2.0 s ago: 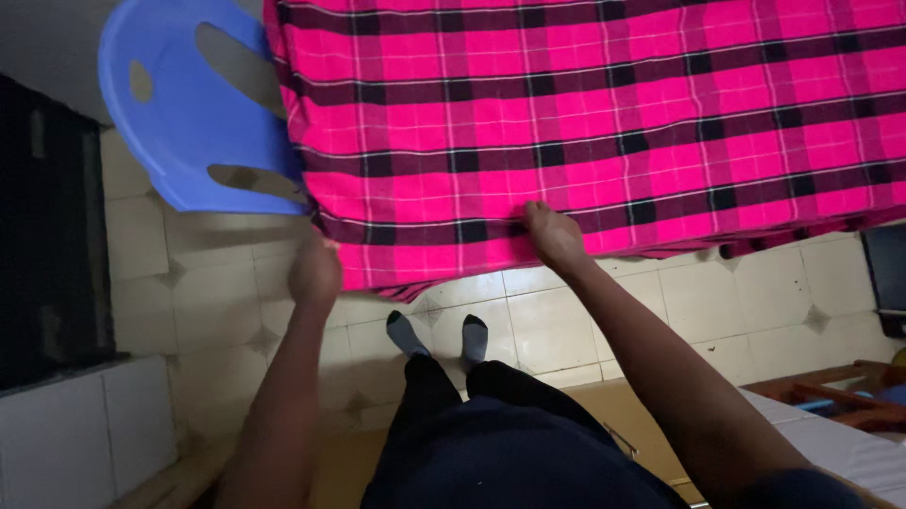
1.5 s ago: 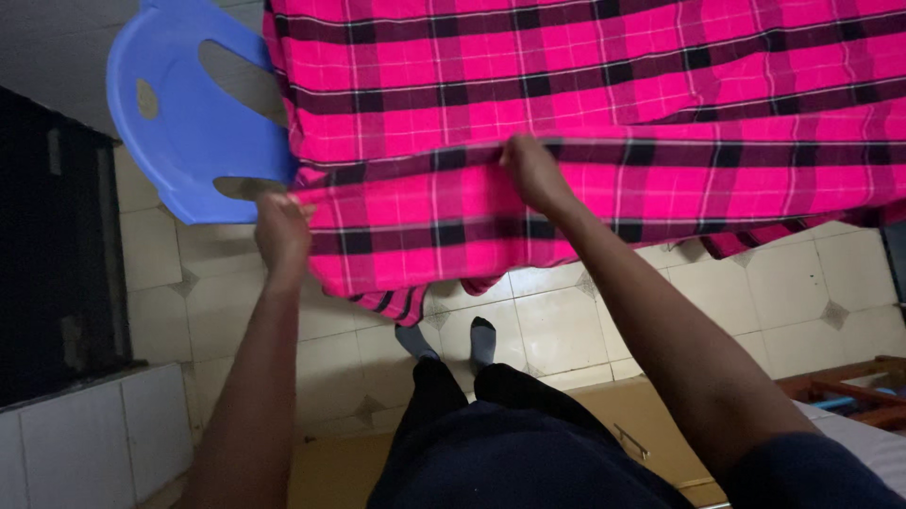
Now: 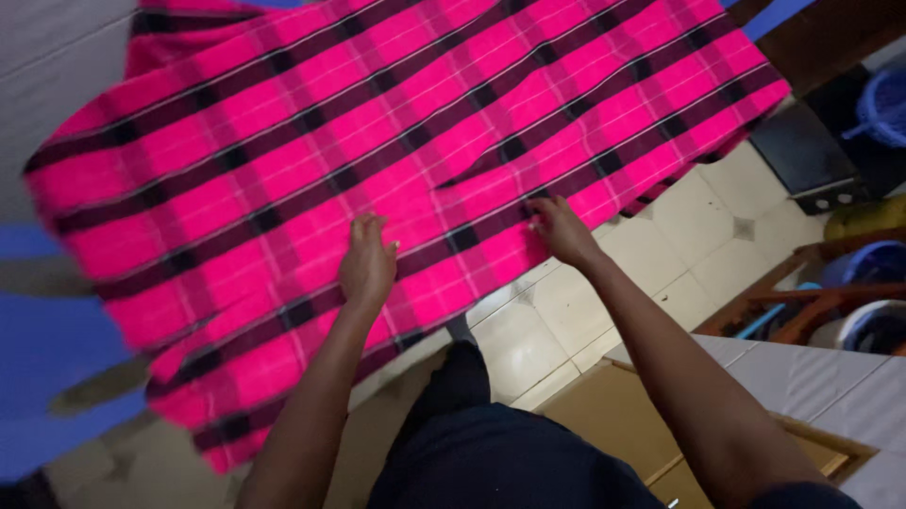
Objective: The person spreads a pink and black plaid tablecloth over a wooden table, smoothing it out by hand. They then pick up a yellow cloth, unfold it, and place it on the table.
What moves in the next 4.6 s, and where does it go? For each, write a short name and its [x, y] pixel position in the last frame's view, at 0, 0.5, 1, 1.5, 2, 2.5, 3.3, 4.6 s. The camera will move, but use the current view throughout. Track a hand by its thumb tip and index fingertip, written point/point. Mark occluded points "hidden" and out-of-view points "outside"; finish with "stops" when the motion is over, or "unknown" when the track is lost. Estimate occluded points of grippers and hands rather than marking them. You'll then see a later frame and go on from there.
pink and black plaid tablecloth: [396, 170] [379, 184] [456, 171] [448, 134] [466, 157] [550, 122] [610, 74] [588, 88]
left hand: [397, 243]/[381, 219] [431, 228]/[424, 221] [448, 197]/[440, 194] [494, 241]/[459, 189] [526, 219]/[494, 191] [641, 108]/[627, 99] [662, 62]/[646, 52] [715, 95]/[691, 57]
right hand: [533, 226]/[531, 204] [551, 195]/[540, 178] [572, 145]/[569, 140] [591, 160]/[574, 145] [652, 137]/[644, 132] [782, 1]/[781, 1] outside outside

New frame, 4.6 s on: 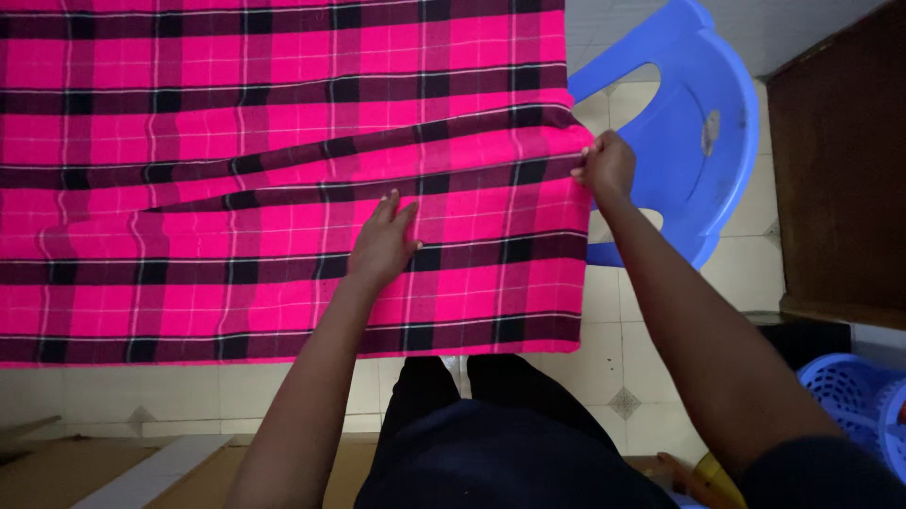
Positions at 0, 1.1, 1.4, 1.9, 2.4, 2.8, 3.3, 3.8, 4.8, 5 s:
pink and black plaid tablecloth: [283, 177] [190, 188] [172, 180] [160, 172] [173, 188] [168, 204] [135, 219] [155, 224] [185, 233] [184, 239]
left hand: [424, 247]/[417, 198] [307, 311]/[284, 266] [267, 312]/[250, 261] [216, 291]/[198, 246] [57, 273]/[13, 234] [134, 335]/[128, 287] [18, 308]/outside outside [32, 366]/[31, 355] [47, 359]/[36, 346]
right hand: [596, 147]/[592, 152] [379, 276]/[384, 230] [346, 300]/[348, 252] [263, 281]/[259, 234] [238, 220]/[247, 176] [135, 307]/[133, 257] [92, 305]/[126, 253] [159, 293]/[176, 252] [91, 350]/[90, 338] [99, 351]/[98, 342]

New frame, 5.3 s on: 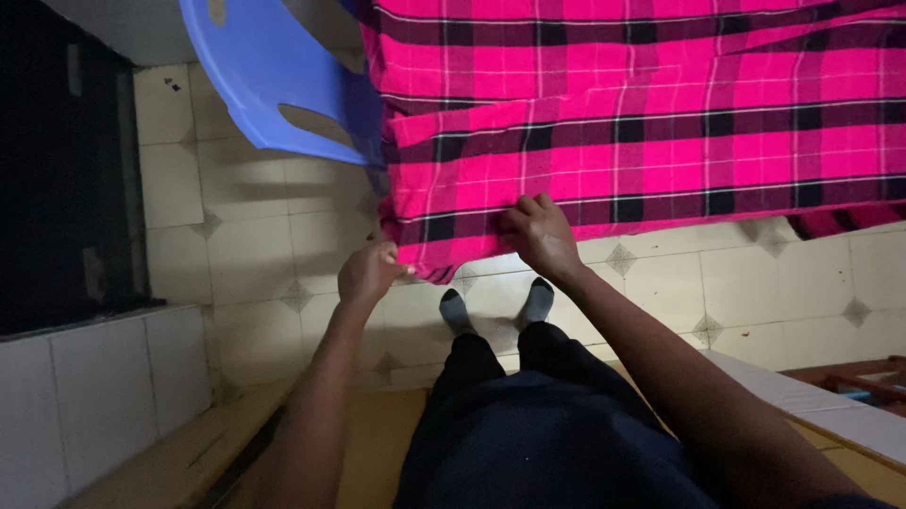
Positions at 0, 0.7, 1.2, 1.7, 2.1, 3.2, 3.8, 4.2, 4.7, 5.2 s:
pink and black plaid tablecloth: [630, 116] [629, 99] [606, 57] [564, 86] [558, 82] [545, 60] [553, 66] [562, 63] [588, 74] [569, 77]
left hand: [407, 271]/[393, 263] [402, 229]/[392, 231] [321, 124]/[317, 124] [322, 86]/[306, 85] [327, 103]/[313, 93] outside outside [417, 84]/[402, 34] [481, 118]/[480, 71] [446, 101]/[420, 54]
right hand: [508, 237]/[505, 226] [509, 228]/[510, 218] [503, 121]/[509, 116] [452, 90]/[459, 75] [454, 78]/[463, 75] [417, 112]/[424, 62] [419, 105]/[427, 53] [444, 90]/[455, 45] [472, 149]/[481, 99] [593, 82]/[611, 32]

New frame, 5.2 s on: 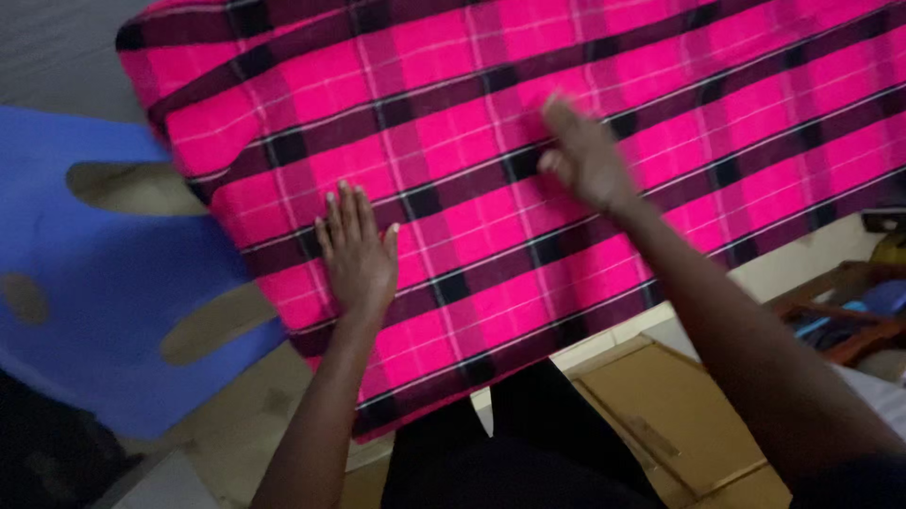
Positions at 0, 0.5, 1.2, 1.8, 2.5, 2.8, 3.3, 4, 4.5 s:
pink and black plaid tablecloth: [517, 170] [482, 197] [500, 196] [488, 176] [482, 158] [508, 148] [520, 133] [547, 134] [533, 154]
left hand: [397, 224]/[356, 187] [438, 216]/[419, 174] [391, 196]/[368, 152] [452, 219]/[426, 177] [507, 224]/[474, 178] [495, 132]/[479, 101] [547, 19]/outside [567, 37]/outside [596, 143]/[567, 106]
right hand: [541, 167]/[545, 117] [502, 176]/[488, 129] [574, 155]/[566, 87] [603, 187]/[611, 129] [621, 126]/[636, 76] [684, 41]/[685, 19] outside [629, 7]/outside [695, 26]/outside

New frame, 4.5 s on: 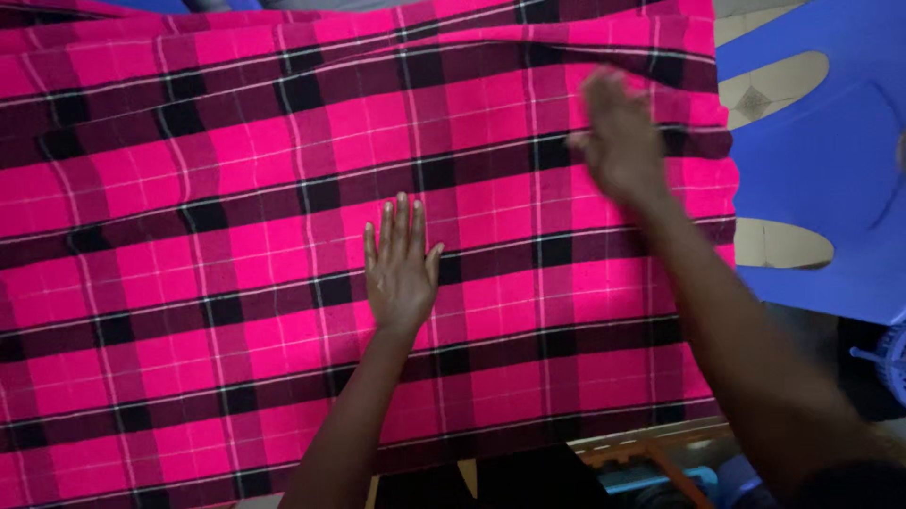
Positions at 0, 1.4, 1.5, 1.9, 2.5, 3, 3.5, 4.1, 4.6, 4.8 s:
pink and black plaid tablecloth: [368, 247] [341, 291] [356, 292] [423, 287] [553, 214] [582, 172] [588, 156] [567, 166] [537, 164] [509, 175]
left hand: [439, 244]/[413, 202] [283, 313]/[223, 292] [360, 317]/[298, 289] [497, 312]/[461, 276] [679, 183]/[660, 134] outside outside [645, 109]/[621, 66] [638, 148]/[624, 110] [591, 196]/[566, 154]
right hand: [553, 143]/[576, 78] [561, 311]/[598, 263] [506, 324]/[526, 270] [662, 266]/[698, 217] [776, 124]/[801, 80] outside outside [712, 78]/[727, 25] [647, 147]/[665, 85] [715, 110]/[748, 48]

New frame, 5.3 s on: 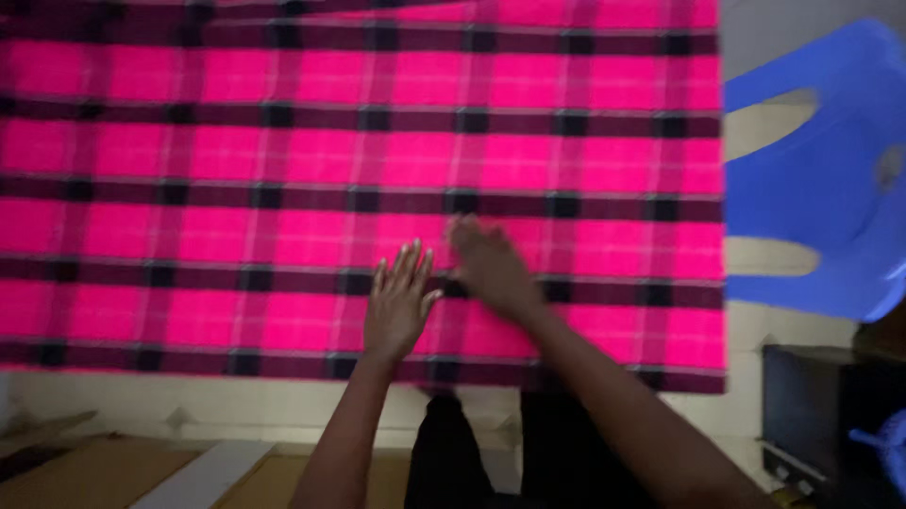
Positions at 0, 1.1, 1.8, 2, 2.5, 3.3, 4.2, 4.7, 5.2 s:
pink and black plaid tablecloth: [361, 191] [382, 229] [307, 226] [296, 225] [258, 229] [302, 224] [275, 202] [287, 211] [271, 206]
left hand: [433, 292]/[417, 248] [236, 225]/[188, 199] [160, 159]/[128, 112] [94, 106]/[87, 79] [107, 37]/outside [119, 62]/[101, 30] [63, 72]/[86, 75] [107, 60]/[127, 72] [8, 22]/[10, 20]
right hand: [452, 277]/[452, 224] [424, 191]/[454, 146] [325, 149]/[334, 99] [329, 110]/[344, 69] [225, 49]/[231, 29] [254, 46]/[264, 40] [164, 30]/[162, 9] [166, 13]/[167, 4] outside

